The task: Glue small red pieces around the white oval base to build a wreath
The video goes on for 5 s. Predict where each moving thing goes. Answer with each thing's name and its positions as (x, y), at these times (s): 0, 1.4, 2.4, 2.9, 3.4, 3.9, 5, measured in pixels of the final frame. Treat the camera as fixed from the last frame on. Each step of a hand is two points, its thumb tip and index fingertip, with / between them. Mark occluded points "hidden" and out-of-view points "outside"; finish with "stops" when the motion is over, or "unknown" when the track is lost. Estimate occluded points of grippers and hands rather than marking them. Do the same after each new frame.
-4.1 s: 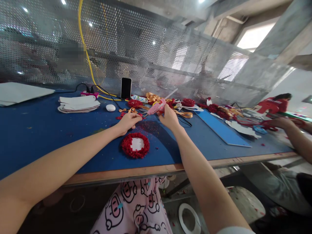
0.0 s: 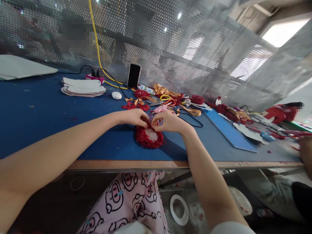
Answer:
pink hot glue gun: (161, 110) (161, 110) (162, 110) (164, 107) (169, 100) (161, 106) (160, 107)
small red fabric piece: hidden hidden hidden (137, 110) (146, 117) (148, 120) (149, 122)
left hand: (146, 128)/(150, 127) (147, 128)/(150, 127) (148, 119)/(150, 122) (140, 112)/(140, 111) (147, 117)/(145, 116) (140, 113)/(145, 118) (144, 119)/(149, 125)
right hand: (156, 128)/(153, 129) (154, 127)/(150, 127) (167, 112)/(168, 111) (166, 111)/(170, 107) (168, 105)/(173, 102) (164, 113)/(164, 106) (164, 114)/(163, 109)

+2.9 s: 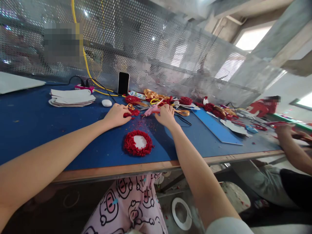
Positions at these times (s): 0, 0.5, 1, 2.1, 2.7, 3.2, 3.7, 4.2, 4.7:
pink hot glue gun: (153, 110) (156, 103) (150, 109) (149, 111) (149, 111) (149, 111) (147, 109) (151, 107) hidden
small red fabric piece: (128, 115) (137, 121) (139, 124) (140, 126) stops
left hand: (131, 117)/(131, 116) (137, 121)/(136, 120) (131, 118)/(136, 123) (134, 124)/(140, 128) stops
right hand: (156, 114)/(160, 110) (157, 108)/(162, 105) (154, 116)/(154, 110) (154, 117)/(154, 112) (154, 116)/(154, 112) (155, 115)/(153, 110) (154, 112)/(151, 106) (157, 111)/(155, 103) (146, 125)/(146, 123)

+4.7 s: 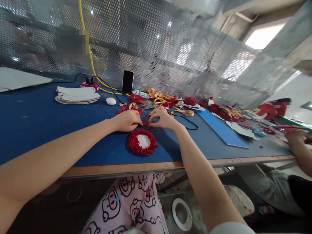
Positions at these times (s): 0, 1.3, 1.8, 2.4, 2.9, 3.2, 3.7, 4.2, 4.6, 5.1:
small red fabric piece: (145, 124) (143, 117) (144, 117) (144, 115) (144, 114) (146, 113) (146, 112) (145, 113) (145, 115) (145, 116)
left hand: (136, 123)/(142, 127) (143, 115)/(143, 118) (144, 117)/(142, 118) (144, 116)/(142, 117) (144, 116)/(143, 116) (147, 116)/(144, 114) (147, 115)/(144, 112) (147, 114)/(144, 113) (146, 116)/(144, 115) (143, 118)/(143, 118)
right hand: (149, 124)/(150, 122) (148, 117)/(147, 118) (146, 118)/(145, 119) (146, 118)/(144, 117) (147, 114)/(145, 115) (148, 113)/(147, 113) (147, 112)/(147, 114) (147, 114)/(147, 115) (148, 116)/(147, 117) (147, 118)/(146, 118)

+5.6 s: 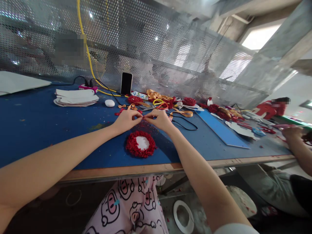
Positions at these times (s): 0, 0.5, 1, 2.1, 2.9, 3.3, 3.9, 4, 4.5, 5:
right hand: (144, 119)/(143, 119) (145, 119)/(144, 117) (144, 119)/(142, 116) (145, 119)/(144, 120) (151, 106)/(147, 112) (157, 102)/(150, 112) (157, 102)/(150, 113) (157, 102)/(150, 113) stops

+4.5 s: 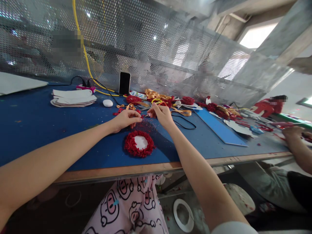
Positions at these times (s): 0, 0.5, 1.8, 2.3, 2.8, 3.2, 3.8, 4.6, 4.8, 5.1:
right hand: (153, 102)/(148, 114) (153, 103)/(147, 114) (152, 103)/(147, 115) (153, 102)/(147, 115) (155, 102)/(147, 115) (155, 102)/(147, 116) (152, 103)/(147, 116) (144, 117)/(143, 117) (144, 119)/(142, 118) (145, 120)/(144, 120)

